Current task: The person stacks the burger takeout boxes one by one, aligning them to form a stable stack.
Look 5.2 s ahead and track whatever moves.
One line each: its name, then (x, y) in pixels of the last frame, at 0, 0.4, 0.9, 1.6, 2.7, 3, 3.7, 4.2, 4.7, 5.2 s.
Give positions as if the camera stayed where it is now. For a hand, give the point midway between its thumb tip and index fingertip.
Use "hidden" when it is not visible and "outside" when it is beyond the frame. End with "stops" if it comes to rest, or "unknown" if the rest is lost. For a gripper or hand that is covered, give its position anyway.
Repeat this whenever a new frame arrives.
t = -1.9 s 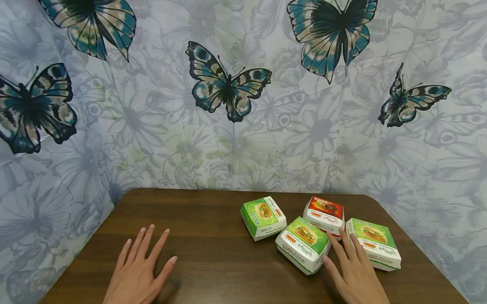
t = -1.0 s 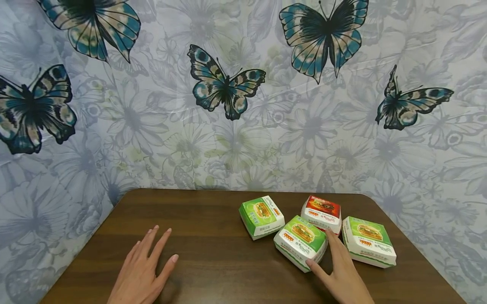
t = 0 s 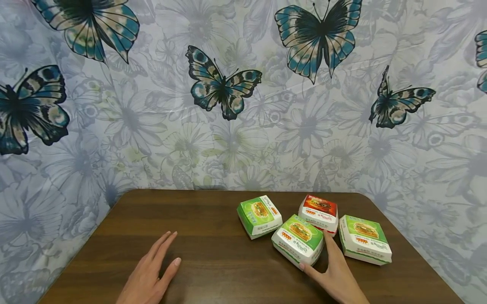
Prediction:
green and white burger box: (298, 241) (299, 242) (300, 242) (298, 239) (290, 245) (286, 248) (280, 256) (274, 262) (269, 268) (263, 274)
left hand: (177, 246) (181, 248) (184, 250) (188, 253) (193, 259) (195, 262) (198, 266) (201, 268) (205, 272) (209, 276)

